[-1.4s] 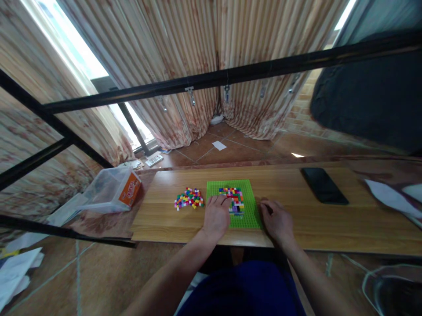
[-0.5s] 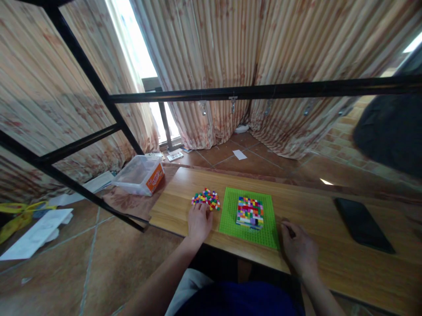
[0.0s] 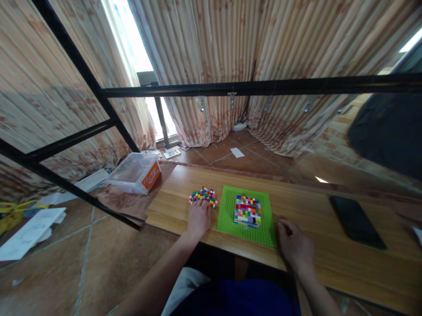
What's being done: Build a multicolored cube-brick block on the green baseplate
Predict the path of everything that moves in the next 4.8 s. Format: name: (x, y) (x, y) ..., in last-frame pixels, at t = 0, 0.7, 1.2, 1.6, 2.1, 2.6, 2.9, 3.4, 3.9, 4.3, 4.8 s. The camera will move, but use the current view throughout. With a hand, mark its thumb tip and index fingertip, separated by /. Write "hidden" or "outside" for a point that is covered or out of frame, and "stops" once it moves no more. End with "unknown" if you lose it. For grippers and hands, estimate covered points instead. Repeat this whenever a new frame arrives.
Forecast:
left hand: (208, 208)/(210, 210) (239, 210)/(244, 211) (242, 207)/(245, 210) (243, 207)/(246, 209) (243, 212)/(247, 213) (216, 213)/(222, 208) (211, 212)/(213, 209) (213, 208)/(214, 209) (217, 207)/(216, 206) (211, 212)/(214, 212) (218, 211)/(222, 211)

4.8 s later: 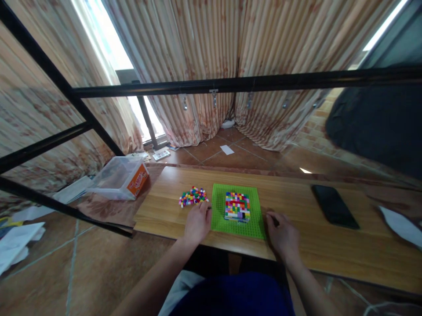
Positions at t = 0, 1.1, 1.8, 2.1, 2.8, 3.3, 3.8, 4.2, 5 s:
left hand: (209, 211)/(213, 210) (226, 205)/(230, 198) (231, 200)/(230, 198) (231, 201)/(231, 202) (195, 205)/(200, 200) (195, 206)/(199, 204) (196, 207)/(200, 206) (196, 208)/(201, 206) (192, 212)/(197, 214)

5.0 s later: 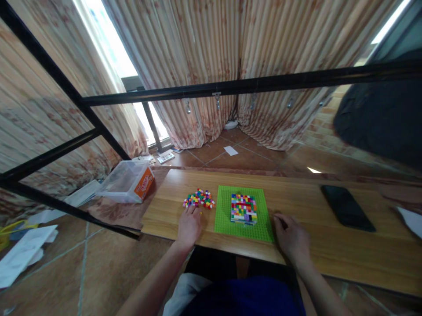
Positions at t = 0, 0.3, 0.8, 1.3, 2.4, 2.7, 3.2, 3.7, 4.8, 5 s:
small yellow brick: hidden (202, 210) (213, 208) (226, 205) (231, 201) (236, 199) hidden hidden hidden hidden
small red brick: hidden hidden hidden hidden hidden hidden hidden (202, 210) (234, 204) (234, 204)
left hand: (198, 214)/(203, 215) (199, 211)/(204, 210) (201, 205)/(205, 204) (226, 207)/(230, 208) (229, 202)/(232, 206) (236, 200)/(234, 202) (236, 200)/(233, 201) (204, 210)/(208, 206) (233, 206)/(237, 207) (234, 207)/(237, 208)

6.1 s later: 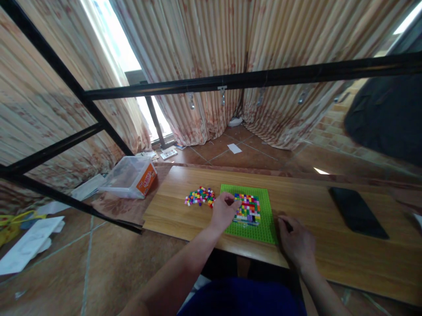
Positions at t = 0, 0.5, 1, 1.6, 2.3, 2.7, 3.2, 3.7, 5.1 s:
left hand: (240, 201)/(235, 200) (231, 203)/(230, 204) (199, 208)/(203, 204) (203, 206)/(207, 205) (234, 201)/(237, 206) (239, 200)/(234, 201) (241, 200)/(234, 201) (209, 198)/(207, 204) (206, 206)/(207, 202)

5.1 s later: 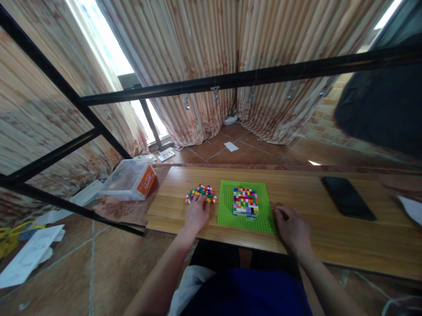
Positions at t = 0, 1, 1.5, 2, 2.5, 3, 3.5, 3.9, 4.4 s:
small yellow brick: hidden (226, 201) (234, 199) (235, 199) hidden hidden hidden hidden hidden
left hand: (206, 204)/(207, 200) (226, 204)/(230, 202) (234, 203)/(237, 198) (237, 203)/(236, 197) (233, 201)/(235, 198) (236, 197)/(235, 197) (237, 198)/(236, 196) (254, 218)/(232, 195) (264, 218)/(245, 188)

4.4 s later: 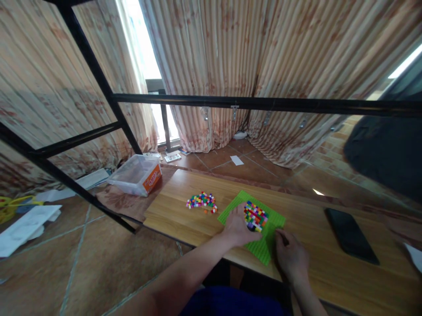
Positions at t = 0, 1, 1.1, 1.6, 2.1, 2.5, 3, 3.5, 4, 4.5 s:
green baseplate with multicolored brick block: (252, 224) (244, 218) stops
small orange brick: (205, 212) hidden hidden hidden (235, 203) (242, 202) hidden hidden hidden hidden
left hand: (262, 237)/(247, 203) (206, 206)/(209, 199) (199, 213)/(204, 207) (206, 212)/(210, 215) (235, 204)/(238, 207) (239, 202)/(241, 203) (240, 203)/(242, 197) (241, 204)/(243, 202) (237, 206)/(239, 198) (232, 211)/(235, 203)
right hand: (276, 233)/(274, 232) (270, 233)/(269, 232) (268, 233)/(268, 232) (268, 239)/(266, 237) (268, 243)/(265, 241) (268, 242)/(264, 240) (268, 242)/(265, 240) (268, 242)/(265, 240) (267, 242)/(265, 240) (266, 251)/(264, 247)

